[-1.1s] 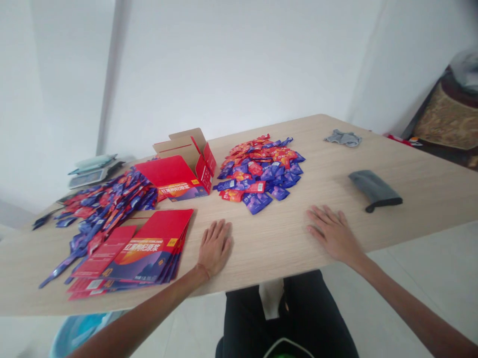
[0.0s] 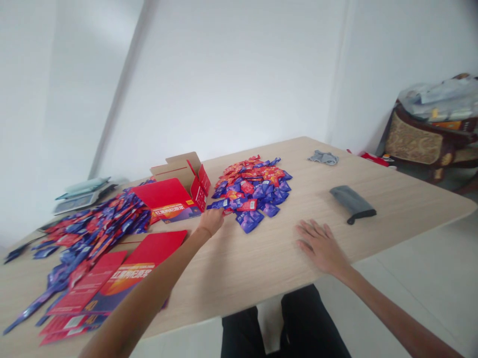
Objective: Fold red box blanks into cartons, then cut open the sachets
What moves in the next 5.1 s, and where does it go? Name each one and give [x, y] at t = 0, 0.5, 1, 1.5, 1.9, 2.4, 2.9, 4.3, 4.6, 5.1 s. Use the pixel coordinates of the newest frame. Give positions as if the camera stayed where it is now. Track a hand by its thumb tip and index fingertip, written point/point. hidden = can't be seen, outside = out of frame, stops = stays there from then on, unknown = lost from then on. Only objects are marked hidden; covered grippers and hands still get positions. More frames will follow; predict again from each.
red sachet: [226, 212] [252, 279] [264, 271] [262, 269] [260, 274] [261, 273] [262, 271] [264, 270] [262, 277] [250, 266]
dark grey folded cloth: [353, 203] [353, 203] [344, 198] [292, 228] [259, 252] [256, 267] [266, 243] [298, 235] [304, 234] [304, 230]
left hand: [227, 217]/[225, 215] [255, 276]/[257, 274] [262, 266]/[265, 255] [255, 300]/[263, 294] [254, 301]/[264, 295] [255, 301]/[264, 293] [256, 302]/[265, 292] [256, 303]/[264, 292] [260, 310]/[263, 306] [247, 280]/[245, 274]
right hand: [300, 243]/[296, 229] [323, 216]/[318, 204] [343, 203]/[341, 194] [297, 229]/[288, 214] [269, 259]/[253, 244] [271, 278]/[253, 266] [274, 252]/[260, 240] [305, 232]/[296, 218] [308, 242]/[301, 227] [310, 239]/[301, 224]

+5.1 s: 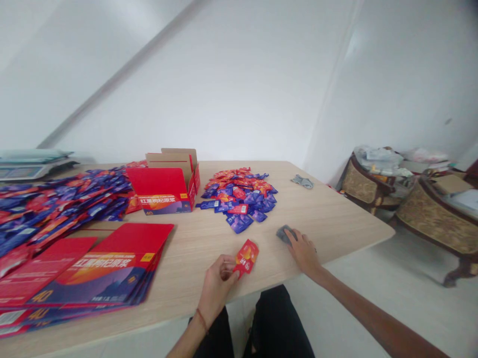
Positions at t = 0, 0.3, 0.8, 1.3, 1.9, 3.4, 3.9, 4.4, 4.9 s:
red sachet: [246, 258] [258, 264] [260, 260] [262, 253] [262, 251] [261, 252] [259, 260] stops
dark grey folded cloth: [287, 236] [287, 236] [267, 240] [244, 266] [248, 263] [252, 260] [268, 242] [295, 220] [299, 223]
left hand: [241, 271]/[238, 266] [244, 280]/[248, 282] [249, 289]/[256, 285] [248, 286]/[250, 291] [249, 287]/[255, 289] [248, 287]/[257, 284] [248, 289]/[256, 283] [247, 288]/[256, 283] [246, 266]/[252, 259]
right hand: [291, 244]/[285, 231] [293, 245]/[285, 232] [276, 247]/[264, 230] [258, 275]/[243, 260] [261, 271]/[247, 258] [264, 265]/[251, 253] [278, 246]/[265, 238] [302, 224]/[296, 212] [302, 230]/[301, 220]

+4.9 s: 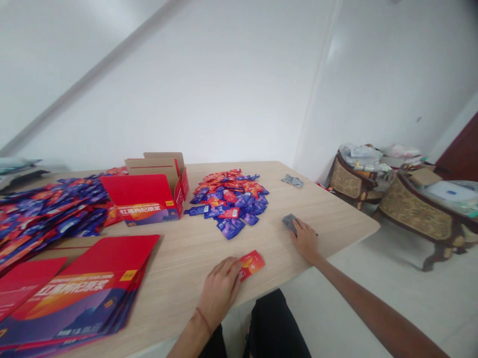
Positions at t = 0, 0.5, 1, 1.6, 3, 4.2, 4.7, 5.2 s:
red sachet: [250, 265] [244, 265] [244, 264] [246, 275] [243, 267] hidden hidden [243, 271]
dark grey folded cloth: [291, 224] [291, 224] [292, 225] [292, 224] [290, 223] [307, 225] stops
light grey crumpled rag: [293, 181] [293, 181] [293, 181] [293, 181] [293, 181] [293, 181] [282, 182] [281, 214]
left hand: [238, 276]/[245, 267] [261, 273]/[262, 259] [265, 274]/[262, 263] [273, 294]/[274, 283] [259, 283]/[262, 282] unknown
right hand: [294, 231]/[293, 221] [294, 231]/[293, 221] [294, 231]/[293, 221] [294, 231]/[294, 221] [295, 233]/[289, 219] [290, 186]/[292, 180] [285, 178]/[284, 179] [281, 208]/[283, 207]

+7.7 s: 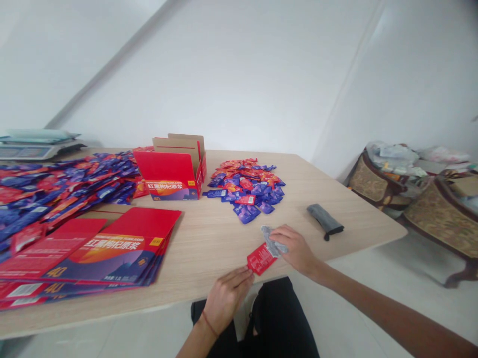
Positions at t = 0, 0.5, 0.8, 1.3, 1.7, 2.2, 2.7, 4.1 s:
red sachet: [261, 259] [256, 262] [262, 257] [263, 262] [256, 258] [258, 258] [260, 249] [258, 259]
light grey crumpled rag: [273, 242] [261, 249] [275, 242] [283, 240] [283, 240] [282, 239] [244, 262] [286, 240]
left hand: [251, 286]/[258, 279] [251, 286]/[258, 279] [251, 287]/[259, 278] [251, 292]/[259, 286] [245, 268]/[246, 269] [249, 289]/[256, 281] [248, 286]/[252, 286] [250, 287]/[255, 283]
right hand: [280, 247]/[267, 244] [272, 262]/[263, 260] [286, 253]/[276, 252] [294, 248]/[285, 247] [297, 251]/[284, 248] [291, 245]/[280, 241] [258, 279]/[245, 276] [299, 253]/[284, 245]

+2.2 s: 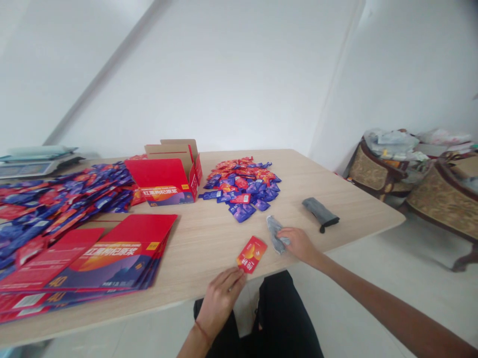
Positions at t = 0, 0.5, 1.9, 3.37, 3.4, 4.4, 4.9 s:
red sachet: [252, 256] [253, 246] [251, 256] [242, 255] [238, 248] [202, 229] [202, 230]
light grey crumpled rag: [277, 235] [239, 260] [281, 235] [305, 228] stops
left hand: [243, 286]/[250, 278] [242, 283]/[247, 283] [244, 284]/[250, 280] [256, 266]/[258, 266] [252, 262]/[254, 261] [216, 256]/[211, 238] [213, 257]/[210, 241]
right hand: [286, 241]/[276, 237] [253, 276]/[240, 274] [294, 248]/[279, 241] [308, 231]/[302, 228] stops

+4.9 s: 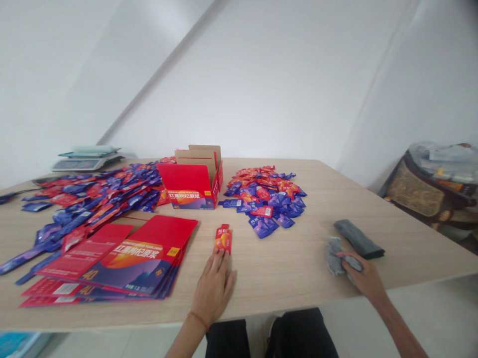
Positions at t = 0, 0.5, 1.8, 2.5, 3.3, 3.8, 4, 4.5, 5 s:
red sachet: [262, 211] [262, 211] [268, 207] [266, 240] [247, 249] [248, 269] stops
left hand: [232, 272]/[230, 254] [232, 272]/[229, 253] [268, 212]/[275, 203] [276, 220]/[272, 214] [254, 254]/[248, 253] [236, 270]/[242, 259] [241, 279]/[242, 258] stops

